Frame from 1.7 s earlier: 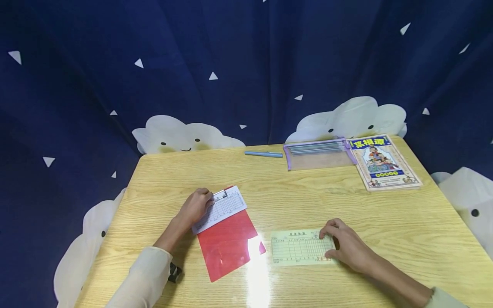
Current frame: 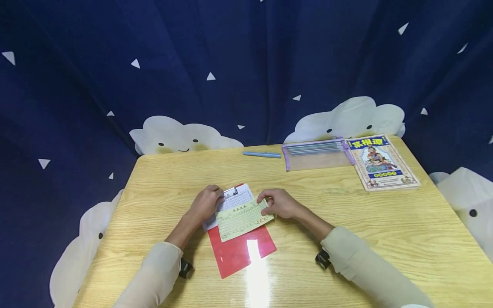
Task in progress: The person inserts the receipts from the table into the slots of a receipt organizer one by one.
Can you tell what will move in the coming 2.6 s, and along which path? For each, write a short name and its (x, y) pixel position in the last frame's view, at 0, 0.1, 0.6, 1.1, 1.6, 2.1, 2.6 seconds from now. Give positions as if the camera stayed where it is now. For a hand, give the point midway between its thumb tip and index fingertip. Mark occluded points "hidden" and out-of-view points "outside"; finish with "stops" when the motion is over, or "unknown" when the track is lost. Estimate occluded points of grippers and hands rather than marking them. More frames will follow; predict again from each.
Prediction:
pale green receipt: (243, 219) (240, 218) (232, 215) (232, 213) (232, 211) (231, 208) (231, 207)
right hand: (262, 208) (258, 207) (249, 203) (249, 201) (249, 200) stops

